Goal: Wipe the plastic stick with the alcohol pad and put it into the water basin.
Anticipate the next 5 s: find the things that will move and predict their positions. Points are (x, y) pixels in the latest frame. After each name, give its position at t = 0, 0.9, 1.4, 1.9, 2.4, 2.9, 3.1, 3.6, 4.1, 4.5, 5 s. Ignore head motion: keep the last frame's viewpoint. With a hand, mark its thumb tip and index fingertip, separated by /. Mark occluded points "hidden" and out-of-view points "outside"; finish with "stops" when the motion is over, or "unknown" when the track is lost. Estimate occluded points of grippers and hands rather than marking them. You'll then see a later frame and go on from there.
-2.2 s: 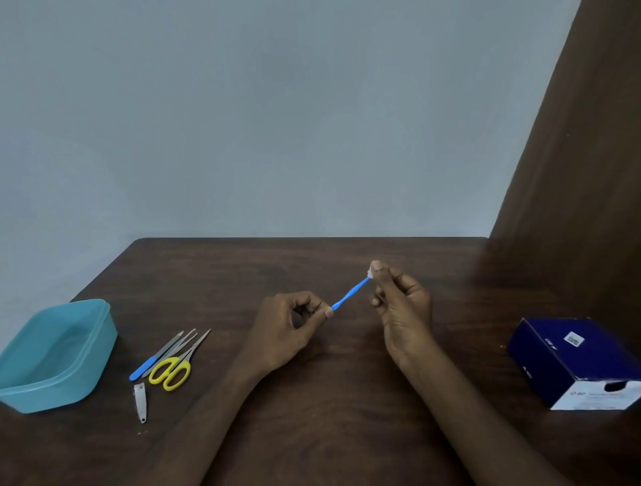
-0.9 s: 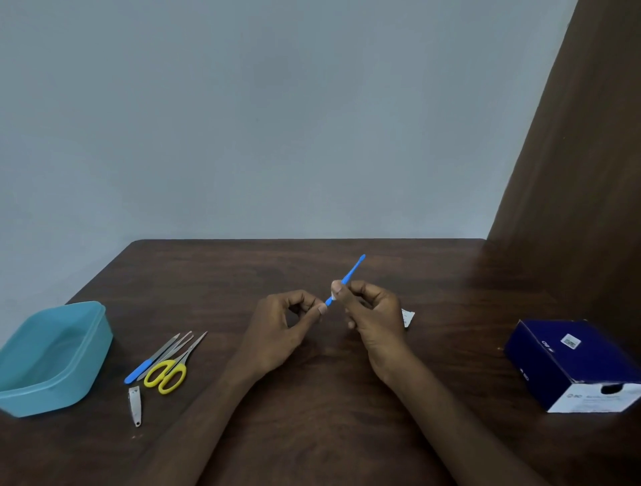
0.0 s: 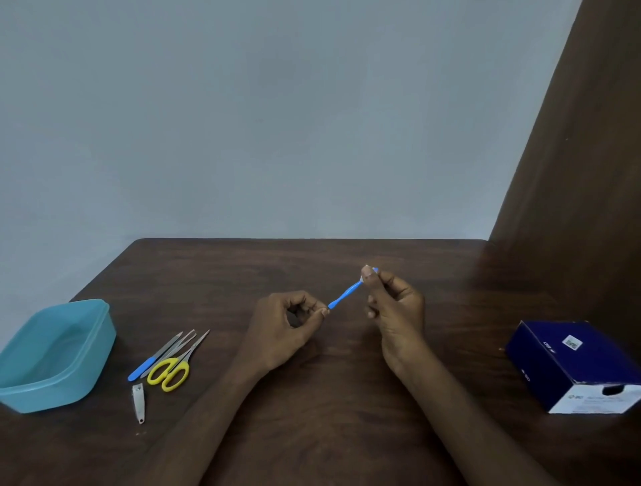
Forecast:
blue plastic stick: (351, 290) (314, 293) (313, 298) (340, 278) (346, 286) (342, 286) (315, 288) (298, 300) (83, 300) hidden hidden
white alcohol pad: (363, 277) (317, 316) (324, 306) (332, 296) (341, 288) (357, 282) (327, 310) (312, 329) (296, 339) stops
left hand: (322, 310)/(323, 315) (315, 293)/(316, 293) (323, 300)/(306, 314) (313, 287)/(329, 290) (331, 310)/(328, 318) (313, 295)/(315, 302) (287, 273)/(290, 280) (287, 291)/(284, 285) (86, 291)/(73, 297) (71, 320)/(54, 327) (130, 331)/(72, 318)
right hand: (363, 271)/(363, 280) (309, 319)/(324, 324) (312, 316)/(319, 320) (335, 287)/(331, 290) (344, 280)/(341, 285) (357, 275)/(356, 284) (328, 300)/(330, 310) (308, 327)/(318, 332) (291, 345)/(291, 337) (298, 347)/(296, 342) (298, 345)/(297, 342)

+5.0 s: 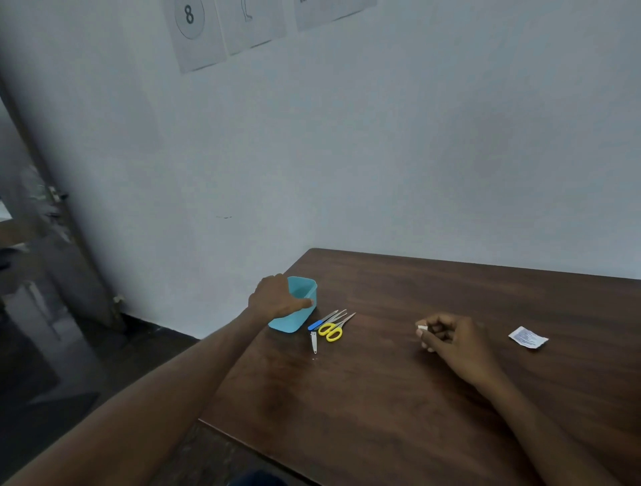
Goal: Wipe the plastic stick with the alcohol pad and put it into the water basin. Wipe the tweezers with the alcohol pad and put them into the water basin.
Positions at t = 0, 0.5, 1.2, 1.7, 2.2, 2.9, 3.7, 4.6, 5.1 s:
white alcohol pad: (423, 328) (422, 329) (424, 330) (436, 315) (455, 305) (442, 307) (450, 309) (458, 307) (460, 297)
metal nail file with blue handle: (324, 320) (324, 320) (326, 314) (372, 300) (435, 303) (444, 314) stops
left hand: (312, 299)/(283, 286) (319, 329)/(307, 323) (309, 311)/(313, 304) (365, 307)/(366, 308) (431, 309)/(433, 306) (436, 315)/(438, 311) stops
right hand: (420, 334)/(419, 330) (420, 335)/(419, 331) (422, 334)/(421, 332) (432, 321)/(440, 319) (459, 306)/(459, 303) (452, 313)/(447, 308) (459, 315)/(456, 312) (463, 313)/(463, 311) (466, 304)/(465, 303)

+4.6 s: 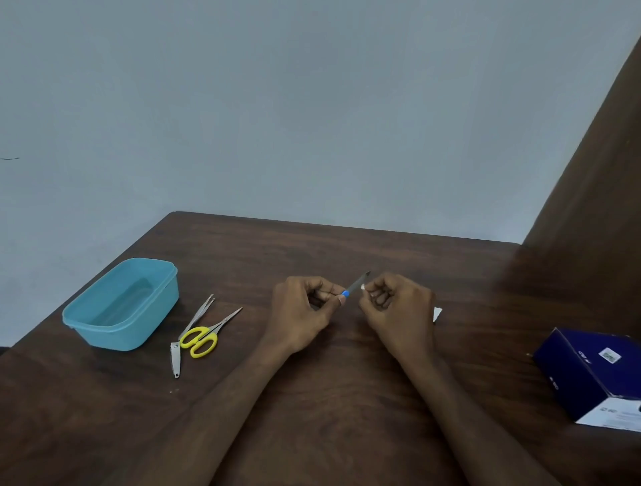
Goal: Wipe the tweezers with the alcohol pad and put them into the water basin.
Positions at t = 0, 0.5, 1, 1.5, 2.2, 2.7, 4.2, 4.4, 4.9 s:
white alcohol pad: (364, 287) (367, 275) (375, 279) (348, 283) (355, 280) (372, 281) (351, 292) (350, 282) (359, 282)
left hand: (341, 297)/(342, 292) (343, 297)/(344, 294) (342, 297)/(344, 294) (342, 297)/(343, 293) (341, 296)/(343, 291) (339, 296)/(342, 292) (335, 290)/(323, 286) (337, 291)/(323, 287) (336, 289)/(316, 291)
right hand: (369, 293)/(370, 292) (373, 282)/(373, 282) (377, 282)/(379, 285) (358, 289)/(357, 289) (364, 289)/(363, 288) (376, 285)/(378, 286) (357, 297)/(358, 297) (358, 290)/(358, 291) (365, 289)/(367, 294)

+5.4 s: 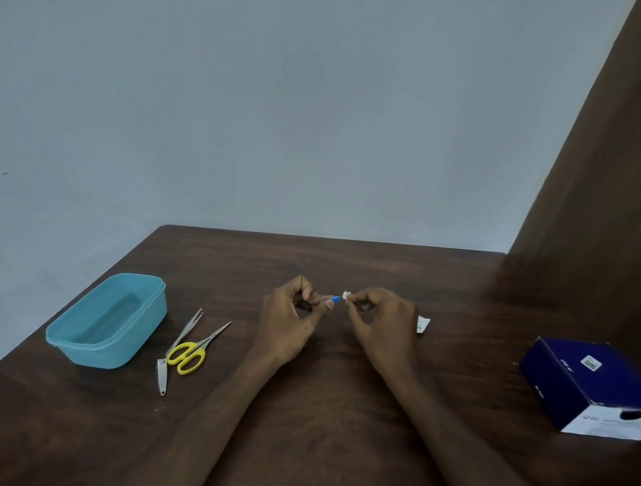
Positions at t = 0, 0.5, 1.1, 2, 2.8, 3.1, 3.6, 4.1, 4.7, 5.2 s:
white alcohol pad: (346, 295) (357, 285) (365, 282) (371, 292) (385, 274) (366, 284) (382, 280) (365, 287) (377, 279) (337, 290)
right hand: (349, 303)/(351, 303) (362, 293)/(365, 294) (369, 288)/(373, 288) (377, 292)/(378, 294) (380, 287)/(386, 278) (372, 289)/(371, 281) (386, 284)/(385, 282) (371, 295)/(370, 296) (375, 286)/(377, 283) (337, 295)/(339, 296)

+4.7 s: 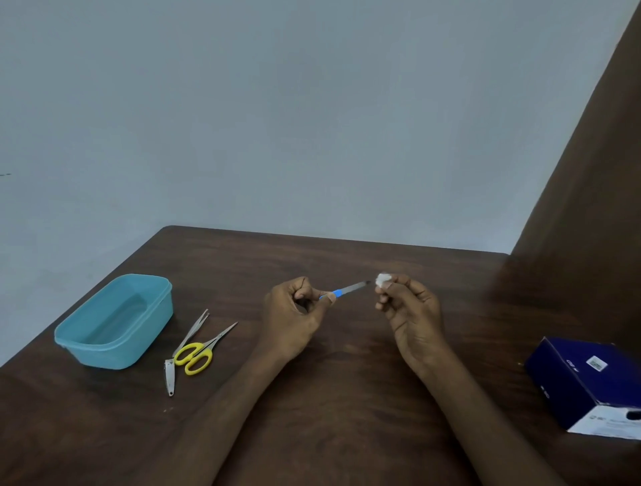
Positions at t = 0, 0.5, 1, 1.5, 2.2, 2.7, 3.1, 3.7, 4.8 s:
white alcohol pad: (383, 280) (343, 290) (335, 315) (367, 292) (371, 302) (365, 298) (362, 335) (360, 331) (362, 294)
metal nail file with blue handle: (340, 292) (347, 287) (345, 317) (345, 320) (337, 300) (332, 298) (331, 297) (330, 295) (345, 300)
left hand: (327, 296)/(297, 304) (336, 296)/(315, 301) (325, 282)/(331, 288) (340, 310)/(334, 295) (328, 298)/(336, 297) (326, 295)/(332, 296) (326, 294)/(332, 294) (326, 292)/(330, 294) (337, 301)/(342, 302)
right hand: (380, 287)/(383, 283) (343, 296)/(345, 296) (340, 317)/(340, 318) (370, 298)/(372, 301) (368, 290)/(366, 288) (369, 296)/(357, 288) (367, 297)/(359, 288) (363, 332)/(366, 333) (359, 296)/(357, 278)

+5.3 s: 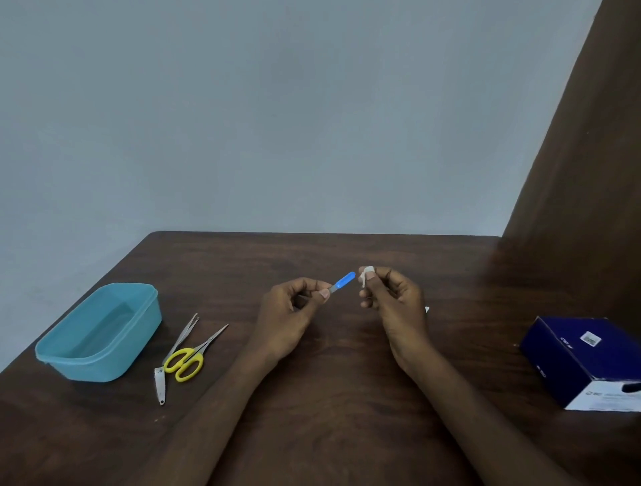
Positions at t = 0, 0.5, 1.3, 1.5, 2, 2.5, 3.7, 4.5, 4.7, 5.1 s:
white alcohol pad: (367, 274) (357, 279) (356, 280) (347, 283) (358, 282) (358, 287) (367, 280) (344, 296) (352, 290) (360, 282)
metal nail file with blue handle: (332, 290) (336, 294) (337, 292) (337, 290) (341, 296) (336, 293) (341, 294) (343, 296) (339, 293) (339, 289)
left hand: (323, 290)/(329, 291) (330, 295)/(335, 295) (330, 293)/(335, 294) (329, 291)/(335, 298) (330, 289)/(336, 297) (325, 286)/(330, 297) (332, 300)/(330, 301) (331, 295)/(334, 300) stops
right hand: (368, 272)/(360, 274) (355, 280)/(348, 279) (356, 281)/(349, 276) (352, 283)/(349, 278) (358, 281)/(350, 275) (355, 284)/(353, 266) (364, 277)/(360, 268) (344, 294)/(360, 269) (350, 286)/(354, 268) (358, 280)/(351, 274)

